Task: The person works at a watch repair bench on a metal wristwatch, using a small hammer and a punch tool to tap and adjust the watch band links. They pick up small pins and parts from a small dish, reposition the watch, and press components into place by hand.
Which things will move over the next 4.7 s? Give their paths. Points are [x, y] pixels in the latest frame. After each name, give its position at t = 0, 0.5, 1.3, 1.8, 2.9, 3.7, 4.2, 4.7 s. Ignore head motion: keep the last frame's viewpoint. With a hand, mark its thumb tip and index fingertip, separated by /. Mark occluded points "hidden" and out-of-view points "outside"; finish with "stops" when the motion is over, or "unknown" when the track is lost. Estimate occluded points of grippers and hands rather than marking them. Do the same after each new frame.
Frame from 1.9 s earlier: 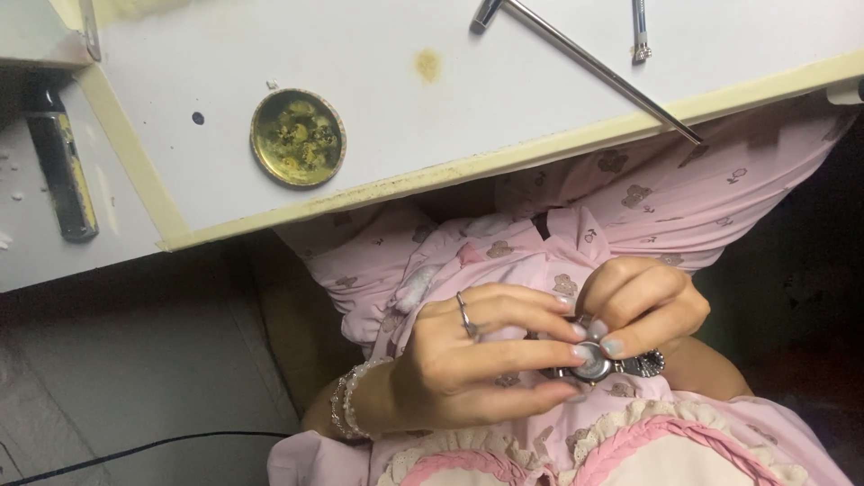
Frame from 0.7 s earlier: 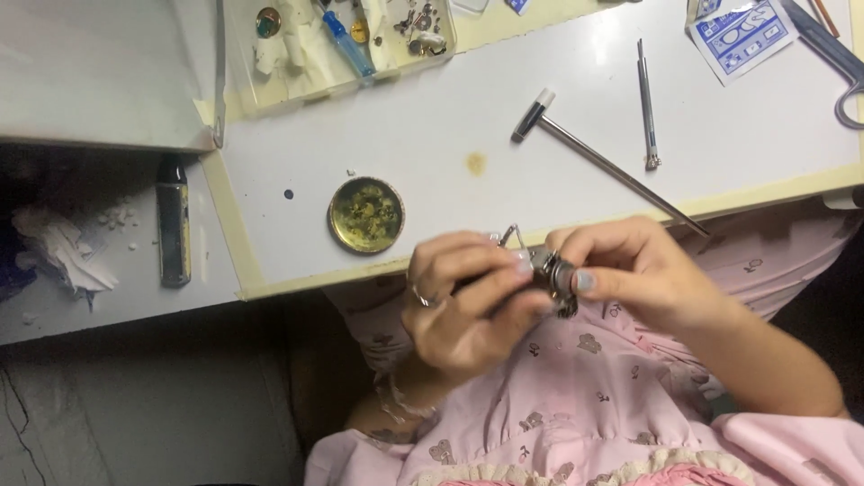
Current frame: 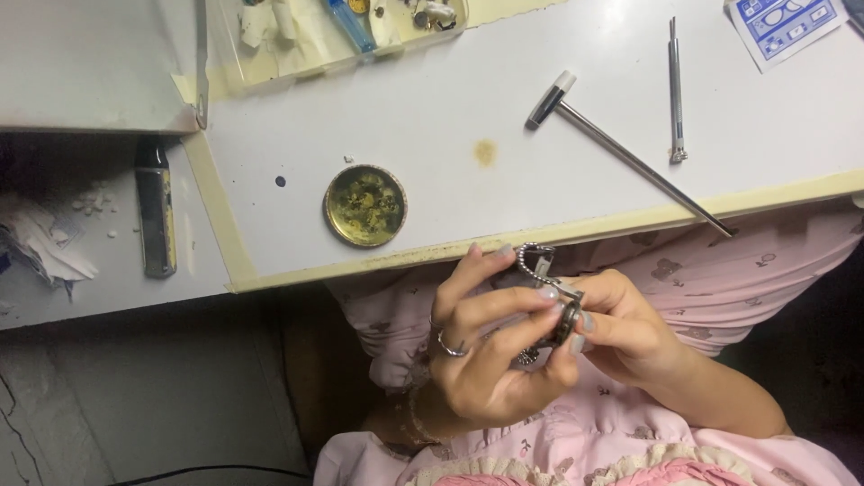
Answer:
silver metal wristwatch: [559, 311] [571, 323] [579, 349] [584, 367] [585, 370] [600, 452] [601, 464] [600, 464]
left hand: [584, 350]/[559, 315] [580, 360]/[560, 341] [569, 382]/[563, 359] [578, 410]/[574, 380] [578, 395]/[567, 377] [592, 456]/[589, 443] [599, 473]/[590, 454] [595, 475]/[587, 459]
right hand: [575, 324]/[559, 333] [575, 343]/[564, 344] [586, 368]/[592, 357] [601, 388]/[599, 383] [615, 397]/[637, 342] [612, 447]/[632, 446] [623, 462]/[598, 439] [619, 455]/[594, 434]

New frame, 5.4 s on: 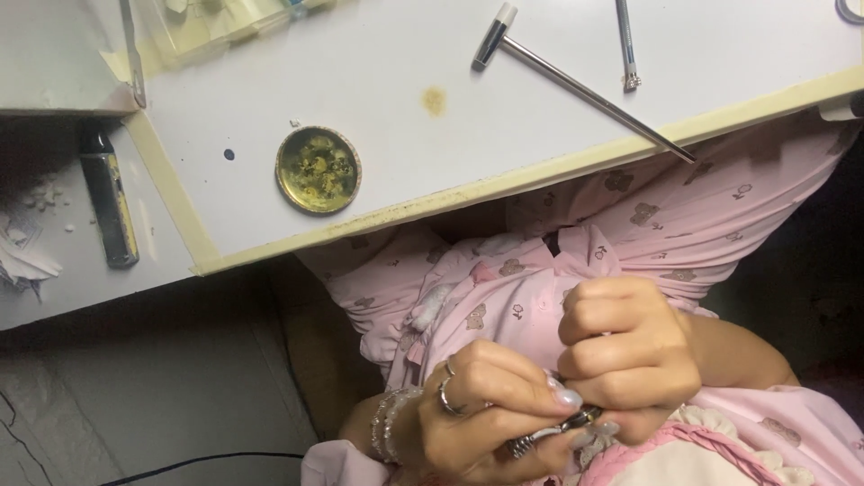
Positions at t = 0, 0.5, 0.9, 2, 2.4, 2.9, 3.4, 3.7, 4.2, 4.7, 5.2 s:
silver metal wristwatch: [574, 418] [548, 328] [538, 310] [546, 320] [538, 332] [552, 345] [568, 407] [576, 413] [549, 351] [468, 146] [491, 144]
left hand: [573, 435]/[563, 419] [537, 334]/[537, 331] [523, 318]/[522, 319] [516, 308]/[573, 360] [507, 312]/[563, 373] [525, 345]/[540, 340] [569, 397]/[552, 375] [581, 418]/[567, 396] [546, 374]/[531, 349] [473, 174]/[461, 155] [467, 151]/[472, 124]
right hand: [594, 406]/[566, 390] [561, 340]/[568, 340] [563, 318]/[552, 336] [587, 305]/[537, 340] [580, 322]/[567, 371] [572, 360]/[558, 351] [584, 423]/[569, 376] [594, 424]/[586, 402] [573, 339]/[559, 307] [609, 36]/[647, 15] [641, 38]/[642, 25]

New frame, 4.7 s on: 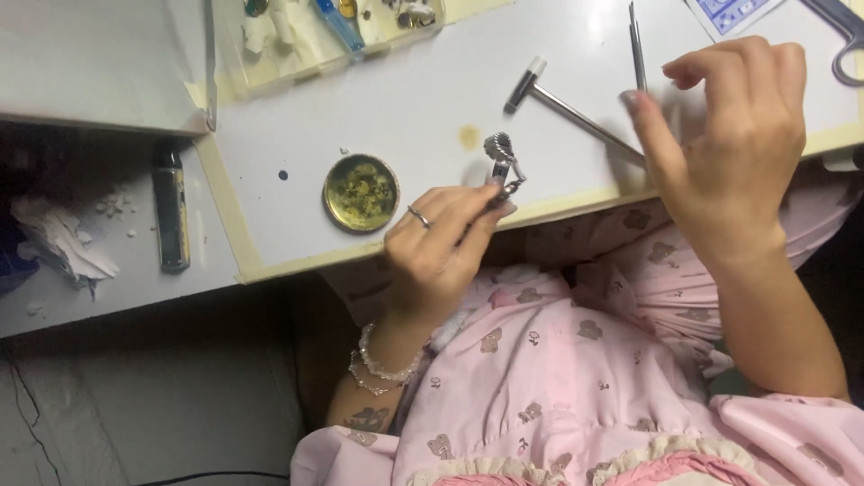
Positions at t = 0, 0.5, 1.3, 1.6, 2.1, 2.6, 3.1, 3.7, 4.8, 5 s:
silver metal wristwatch: [504, 178] [524, 177] [521, 176] [522, 176] [521, 180] [521, 184] [525, 181] [527, 179] [524, 192] [525, 195]
slim steel screwdriver-like punch tool: [639, 65] [640, 85] [678, 77] [696, 115] [730, 142] [737, 147] [661, 212] [596, 193] [586, 138] [596, 159]
left hand: [505, 203]/[497, 186] [500, 182]/[508, 159] [503, 183]/[504, 161] [501, 186]/[504, 161] [505, 187]/[504, 165] [506, 192]/[506, 168] [508, 189]/[506, 164] [505, 191]/[510, 164] [508, 197]/[510, 174] [511, 200]/[510, 177]
right hand: [634, 88]/[670, 73] [664, 91]/[665, 81] [688, 82]/[678, 77] [730, 155]/[705, 137] [769, 198]/[738, 162] [761, 178]/[738, 164] [673, 240]/[668, 222] [606, 213]/[615, 202] [594, 136]/[594, 145] [605, 167]/[604, 166]

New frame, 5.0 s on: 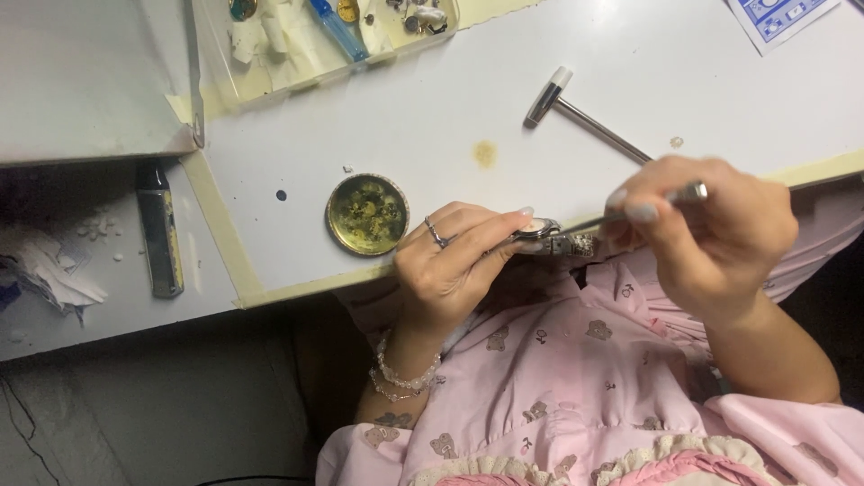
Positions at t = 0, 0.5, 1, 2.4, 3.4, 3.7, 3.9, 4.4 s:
silver metal wristwatch: [543, 234] [539, 237] [533, 222] [536, 230] [536, 192] [535, 186] [535, 185] [521, 181]
slim steel screwdriver-like punch tool: [628, 212] [691, 282] [614, 272] [633, 268] [622, 167] [633, 167] [627, 174] [578, 215]
left hand: [526, 236]/[527, 216] [530, 237]/[521, 216] [528, 229]/[521, 206] [534, 242]/[521, 208] [521, 185]/[523, 186] [519, 182]/[522, 186] [519, 179]/[525, 186] [499, 188]/[508, 188]
right hand: [632, 205]/[630, 203] [722, 313]/[702, 276] [617, 295]/[640, 281] [635, 274]/[648, 268] [633, 154]/[637, 145] [655, 158]/[655, 155] [637, 167]/[640, 160] [535, 211]/[564, 178]

